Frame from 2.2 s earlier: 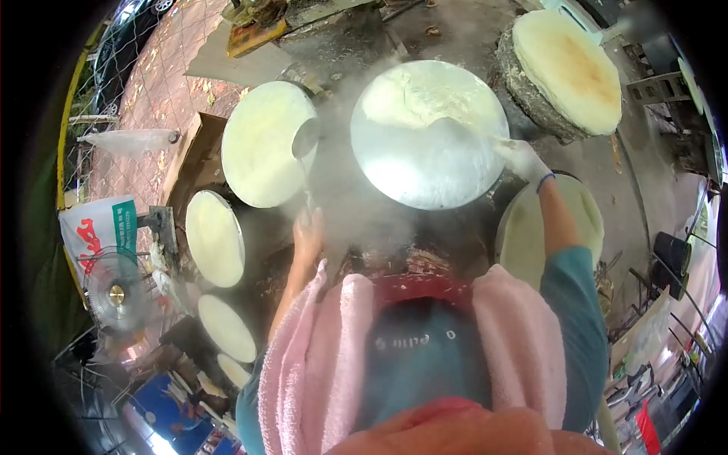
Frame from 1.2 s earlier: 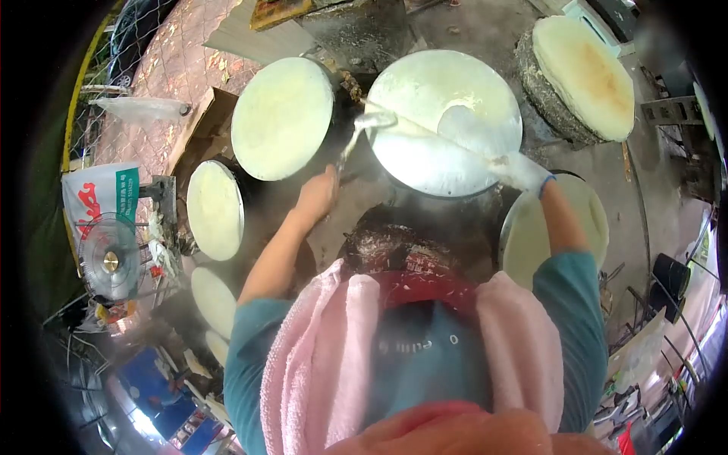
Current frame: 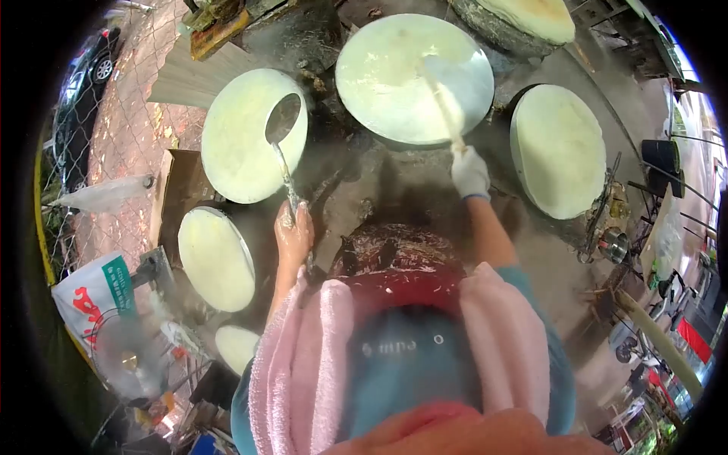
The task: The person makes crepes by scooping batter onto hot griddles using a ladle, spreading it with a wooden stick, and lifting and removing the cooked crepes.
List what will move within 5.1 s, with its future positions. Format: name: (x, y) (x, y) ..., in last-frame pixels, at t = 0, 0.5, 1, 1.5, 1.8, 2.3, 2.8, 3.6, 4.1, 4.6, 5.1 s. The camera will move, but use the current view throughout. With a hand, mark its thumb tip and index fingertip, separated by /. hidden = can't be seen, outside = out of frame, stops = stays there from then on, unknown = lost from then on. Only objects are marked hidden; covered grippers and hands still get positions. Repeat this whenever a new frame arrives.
metal ladle: (281, 150) (321, 154) (329, 153) (373, 118) (375, 121) (429, 55) (397, 93) (401, 86) (377, 99) (328, 104) (376, 220)
long flat wooden stick: (446, 111) (475, 79) (468, 39) (479, 94) (479, 98) (487, 136) (413, 106) (514, 109) (599, 86) hidden (596, 9)
large round crepe: (559, 150) (559, 150) (559, 150) (559, 150) (559, 150) (559, 150) (559, 150) (559, 150) (590, 154) (598, 16) outside
left hand: (305, 202)/(308, 210) (350, 208)/(353, 213) (355, 208)/(355, 212) (393, 179)/(394, 188) (396, 174)/(397, 184) (419, 72)/(417, 80) (400, 103)/(405, 107) (366, 105)/(388, 112) (350, 138)/(364, 136) (319, 144)/(336, 149) (384, 276)/(405, 254)
right hand: (455, 146)/(459, 155) (491, 127)/(495, 134) (483, 64)/(493, 60) (503, 149)/(498, 145) (507, 151)/(501, 147) (486, 179)/(486, 174) (419, 160)/(416, 156) (522, 161)/(547, 146) (624, 147)/(625, 133) unknown

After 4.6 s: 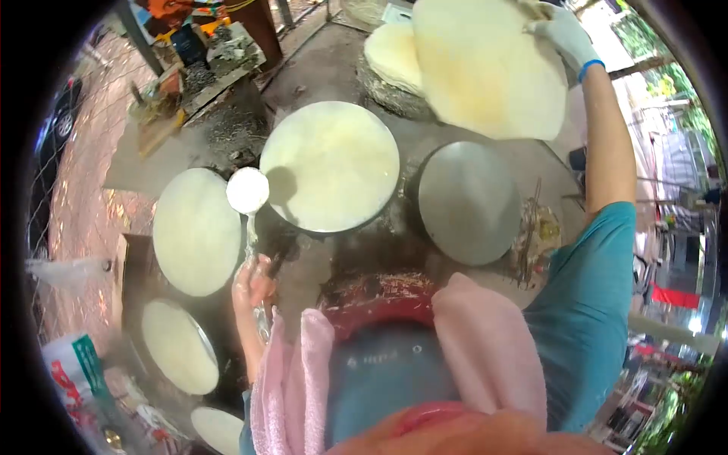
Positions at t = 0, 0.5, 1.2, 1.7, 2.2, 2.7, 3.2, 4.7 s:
metal ladle: (250, 225) (300, 316) outside (414, 454) (440, 443) outside outside (297, 263)
long flat wooden stick: (527, 8) (497, 52) (447, 316) (397, 431) (436, 427) (434, 441) (412, 392) (411, 256)
large round crepe: (489, 68) (422, 52) (412, 68) stops
left hand: (248, 260)/(262, 262) (315, 357)/(327, 339) outside (427, 453)/(427, 452) (445, 439)/(448, 435) outside outside (313, 301)/(312, 300)
right hand: (530, 38)/(527, 24) (473, 67)/(479, 66) (392, 262)/(387, 240) (433, 417)/(419, 415) (455, 414)/(445, 409) (475, 408)/(462, 411) (459, 384)/(451, 374) (410, 300)/(411, 294)

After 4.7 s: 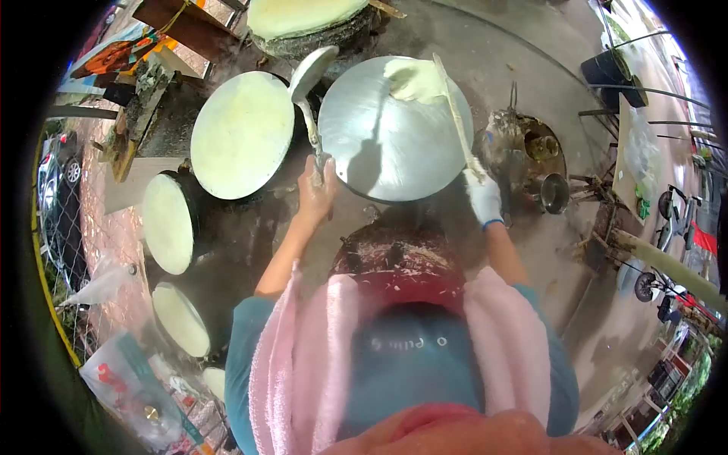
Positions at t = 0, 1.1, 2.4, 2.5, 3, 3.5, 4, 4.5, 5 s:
metal ladle: (308, 114) (283, 197) (297, 187) (305, 174) (372, 209) (260, 226) (287, 259) (340, 262) (359, 255)
long flat wooden stick: (456, 117) (428, 82) (404, 133) (420, 136) (429, 163) (348, 187) (386, 181) (444, 147) (426, 108)
left hand: (331, 161)/(331, 162) (320, 228)/(323, 233) (325, 221)/(322, 228) (329, 210)/(324, 216) (374, 256)/(368, 258) (294, 266)/(297, 266) (319, 294)/(321, 296) (377, 294)/(377, 294) (391, 289)/(395, 297)
right hand: (461, 172)/(462, 168) (470, 130)/(465, 120) (465, 128)/(454, 122) (476, 123)/(464, 116) (490, 163)/(477, 153) (367, 214)/(370, 218) (421, 219)/(431, 220) (479, 183)/(484, 181) (479, 130)/(479, 112)

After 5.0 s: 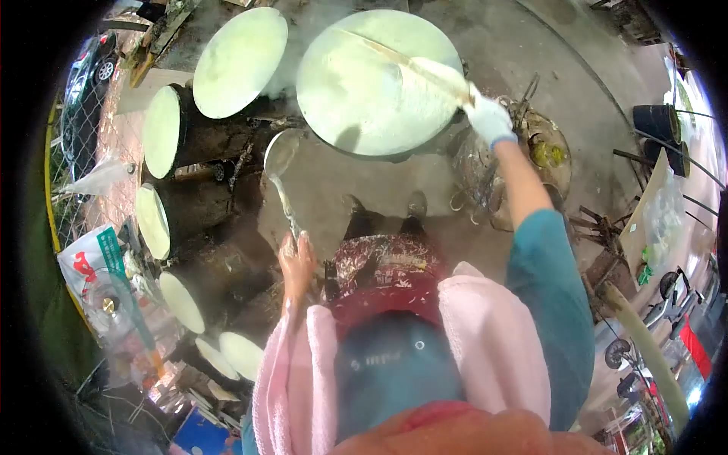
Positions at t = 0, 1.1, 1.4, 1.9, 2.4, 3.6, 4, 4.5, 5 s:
metal ladle: (280, 188) (377, 73) (348, 117) (347, 134) (229, 181) (136, 288) (126, 295) (125, 272) (115, 232)
long flat wooden stick: (409, 65) (454, 132) (426, 114) (367, 117) (420, 152) (123, 196) (112, 210) (87, 160) hidden
large round crepe: (152, 221) (152, 221) (152, 221) (152, 221) (152, 221) (152, 224) (151, 227) (133, 173) outside
left hand: (302, 233)/(303, 243) (379, 90)/(378, 99) (357, 127)/(362, 136) (350, 136)/(355, 138) (224, 201)/(228, 205) (141, 301)/(140, 295) (129, 304)/(128, 297) (129, 285)/(132, 278) (115, 244)/(114, 236)
right hand: (462, 101)/(471, 84) (450, 189)/(453, 178) (424, 173)/(425, 167) (396, 191)/(394, 185) (417, 193)/(424, 175) (137, 201)/(140, 191) (126, 210)/(124, 201) (98, 175)/(98, 160) unknown

